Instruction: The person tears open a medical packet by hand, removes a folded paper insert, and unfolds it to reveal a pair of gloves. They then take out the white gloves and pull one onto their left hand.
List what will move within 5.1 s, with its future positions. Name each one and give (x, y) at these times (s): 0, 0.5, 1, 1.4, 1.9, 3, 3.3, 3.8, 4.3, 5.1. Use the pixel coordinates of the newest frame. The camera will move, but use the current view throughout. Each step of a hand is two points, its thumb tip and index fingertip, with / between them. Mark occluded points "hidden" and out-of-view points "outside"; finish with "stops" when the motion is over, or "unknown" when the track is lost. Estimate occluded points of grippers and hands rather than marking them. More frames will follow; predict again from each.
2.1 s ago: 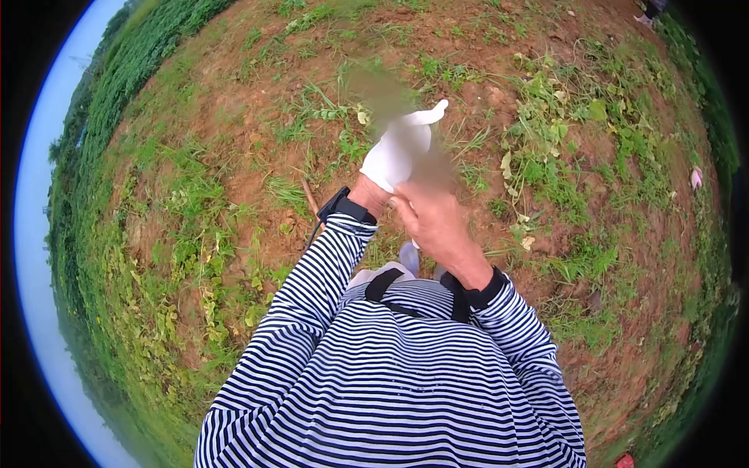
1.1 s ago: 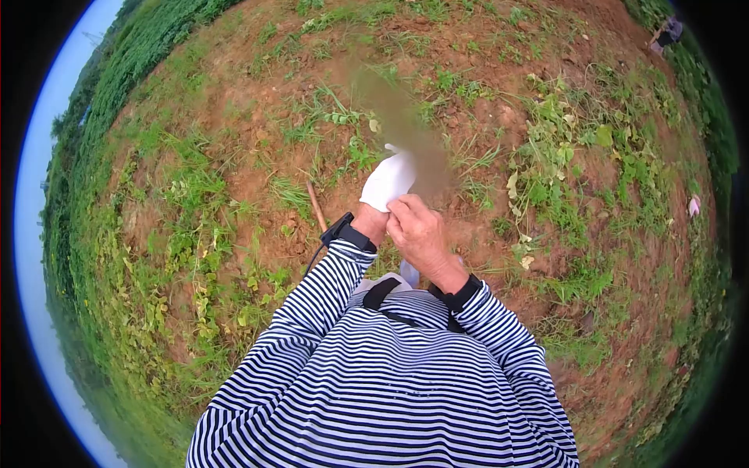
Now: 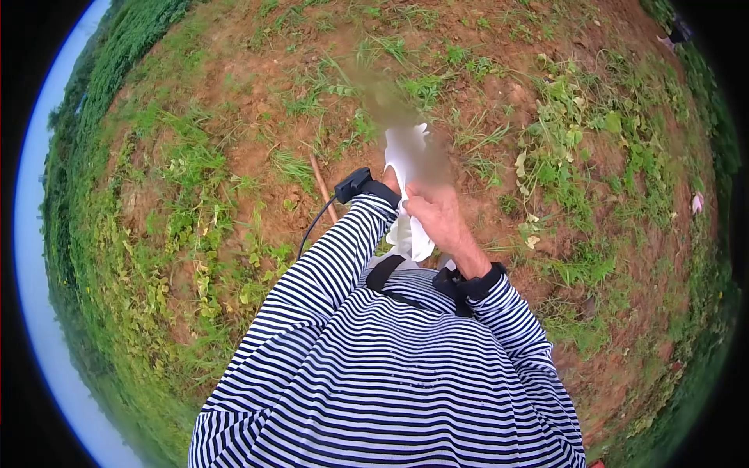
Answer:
white glove: (403, 152) (409, 157) (399, 167) (405, 175) (405, 152) (410, 169) (404, 162) (405, 125) (397, 115) (393, 117)
white glove: (411, 238) (431, 226) (412, 221) (426, 212) (443, 203) (447, 197) (454, 194) (416, 215) stops
left hand: (422, 140)/(425, 126) (429, 150)/(429, 139) (412, 155)/(424, 153) (420, 147)/(429, 137) (423, 138)/(431, 115) (435, 150)/(455, 142) (420, 133)/(446, 120) (435, 96)/(452, 74) (418, 79)/(438, 56) (414, 92)/(424, 71)
right hand: (408, 206)/(415, 210) (430, 185)/(440, 185) (411, 182)/(413, 179) (385, 210)/(391, 210) (444, 150)/(431, 163) (456, 162)/(452, 174) (460, 155)/(452, 160) (426, 156)/(409, 160) (412, 160)/(398, 171) (399, 173)/(403, 151)

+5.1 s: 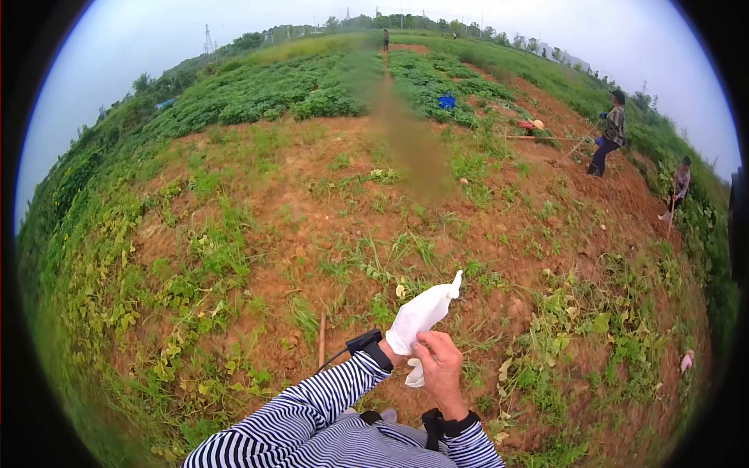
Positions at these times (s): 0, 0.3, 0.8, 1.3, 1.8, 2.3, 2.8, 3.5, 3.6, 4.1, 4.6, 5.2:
white glove: (421, 312) (424, 314) (434, 316) (431, 325) (433, 332) (439, 325) (445, 332) (437, 338) (438, 336) (433, 345) (439, 351) (442, 377)
white glove: (415, 373) (415, 371) (426, 368) (428, 374) (419, 392) (416, 394) (422, 386) (419, 388) (418, 388) (412, 401) (463, 382) (486, 371)
left hand: (438, 301)/(448, 288) (437, 297)/(452, 291) (448, 291)/(468, 282) (452, 311)/(467, 305) (459, 324)/(466, 315) (470, 323)/(482, 305) (469, 333)/(483, 319) (451, 342)/(452, 331) (451, 341)/(455, 331) (454, 349)/(461, 330) (456, 343)/(478, 335) (460, 379)/(473, 367)
right hand: (415, 346)/(422, 334) (417, 346)/(422, 339) (434, 342)/(437, 337) (431, 350)/(433, 350) (415, 366)/(420, 368) (413, 371)/(419, 371) (430, 363)/(434, 364) (423, 359)/(429, 361) (424, 358)/(428, 361) (408, 364)/(407, 368) (476, 345)/(471, 347) (514, 338)/(507, 346)

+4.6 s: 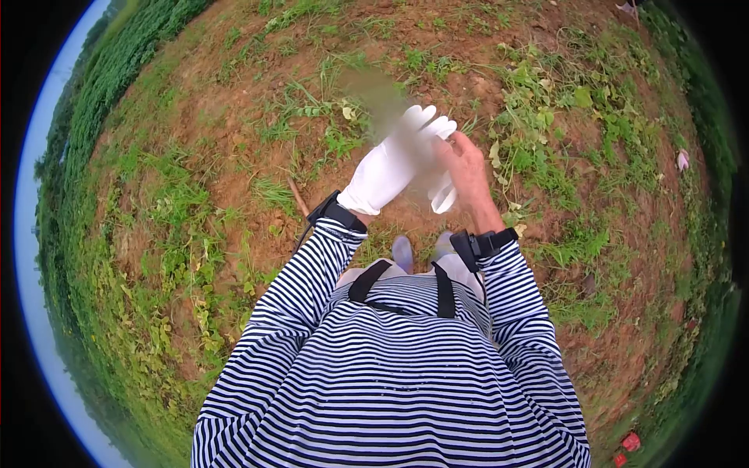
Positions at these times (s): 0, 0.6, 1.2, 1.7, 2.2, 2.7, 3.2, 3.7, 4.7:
white glove: (392, 164) (414, 195) (413, 205) (422, 199) (421, 186) (433, 183) (426, 196) (396, 186) (400, 218)
white glove: (442, 193) (470, 167) (439, 226) (450, 212) (463, 188) (466, 191) (469, 193) (430, 195) (449, 195)
left hand: (410, 145)/(434, 123) (434, 191)/(447, 168) (454, 187)/(457, 163) (451, 200)/(457, 170) (442, 193)/(456, 159) (465, 175)/(471, 149) (443, 203)/(462, 183) (429, 174)/(439, 151) (413, 225)/(427, 202)
right hand: (436, 137)/(433, 142) (489, 115)/(483, 128) (436, 164)/(427, 165) (461, 152)/(457, 156) (475, 123)/(471, 126) (456, 132)/(451, 139) (481, 140)/(484, 141) (428, 135)/(420, 143) (461, 153)/(462, 153)

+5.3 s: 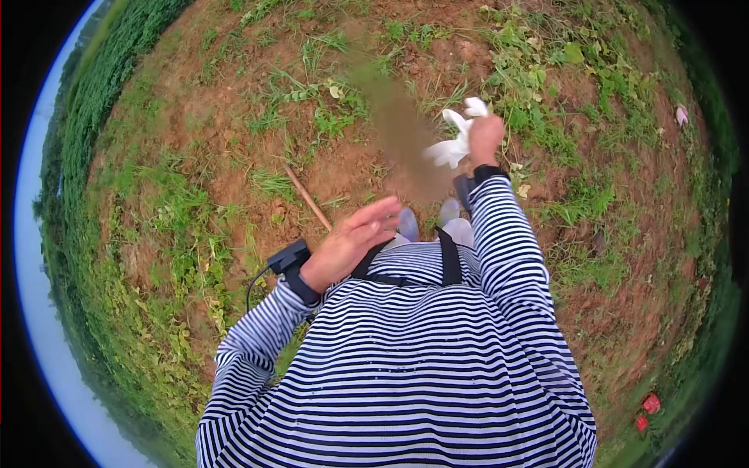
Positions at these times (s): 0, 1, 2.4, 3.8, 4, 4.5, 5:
white glove: (451, 145) (428, 120) (419, 175) (418, 170) (411, 171) (386, 144) (381, 153)
white glove: (459, 124) (470, 144) (441, 195) (432, 202) (421, 206) (413, 219) (427, 193)
left hand: (375, 227)/(390, 205) (405, 127)/(419, 129) (427, 177)/(423, 156) (409, 176)/(417, 166) (407, 180)/(413, 169) (391, 167)/(394, 147) (381, 167)/(386, 141)
right hand: (487, 117)/(487, 120) (464, 99)/(459, 101) (420, 147)/(424, 158) (419, 154)/(421, 154) (411, 159)/(417, 160) (394, 178)/(400, 170) (409, 157)/(406, 148)

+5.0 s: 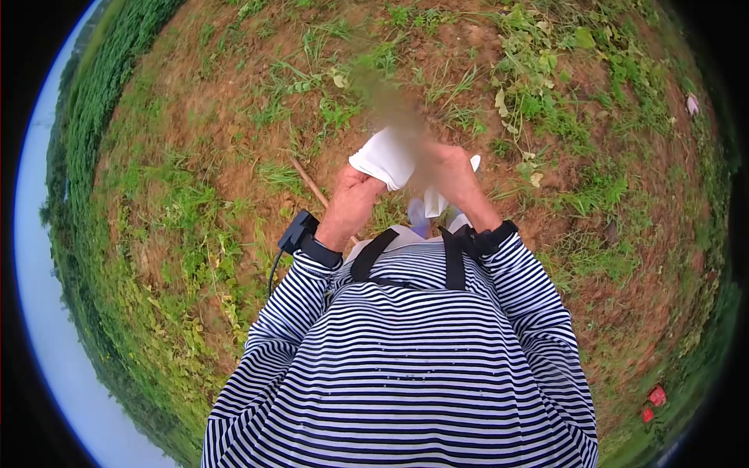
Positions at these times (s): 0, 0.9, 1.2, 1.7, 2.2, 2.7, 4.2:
white glove: (387, 158) (400, 174) (399, 172) (399, 173) (402, 164) (385, 173) (392, 172)
white glove: (438, 199) (455, 205) (464, 205) (481, 175) (491, 175) (431, 230) (428, 253)
left hand: (388, 174)/(392, 145) (375, 165)/(392, 163) (373, 157)/(394, 158) (366, 166)/(385, 161) (367, 167)/(382, 159) (393, 181)/(399, 169) (385, 168)/(393, 155)
right hand: (417, 161)/(414, 151) (439, 162)/(443, 162) (442, 180)/(437, 170) (464, 153)/(463, 146) (482, 144)/(482, 143) (402, 192)/(406, 187) (396, 218)/(399, 214)

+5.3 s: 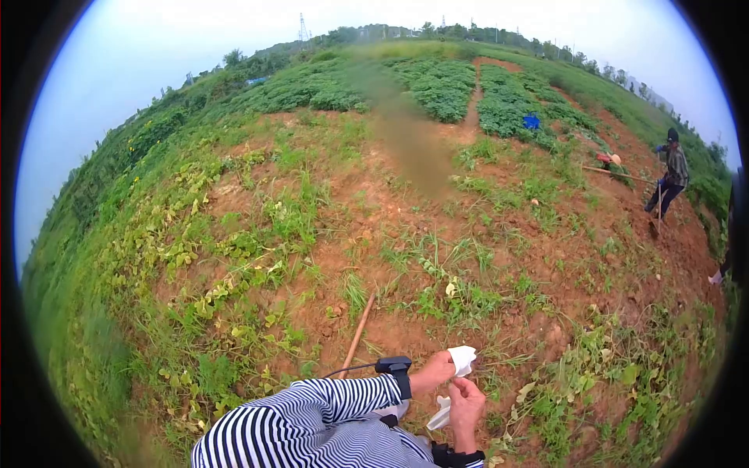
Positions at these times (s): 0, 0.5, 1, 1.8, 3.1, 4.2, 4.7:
white glove: (462, 359) (484, 387) (499, 389) (498, 405) (482, 386) (495, 367) (501, 364)
white glove: (441, 413) (459, 430) (456, 448) (449, 452) (475, 433) (503, 421) (478, 415)
left hand: (464, 364)/(473, 356) (477, 384)/(487, 379) (496, 388)/(503, 385) (504, 407)/(514, 402) (490, 391)/(503, 378) (501, 368)/(515, 358) (504, 363)/(514, 357)
right hand: (452, 384)/(454, 380) (478, 402)/(477, 404) (472, 422)/(473, 426) (464, 424)/(466, 428) (502, 408)/(502, 403) (508, 389)/(523, 378) (486, 389)/(495, 380)

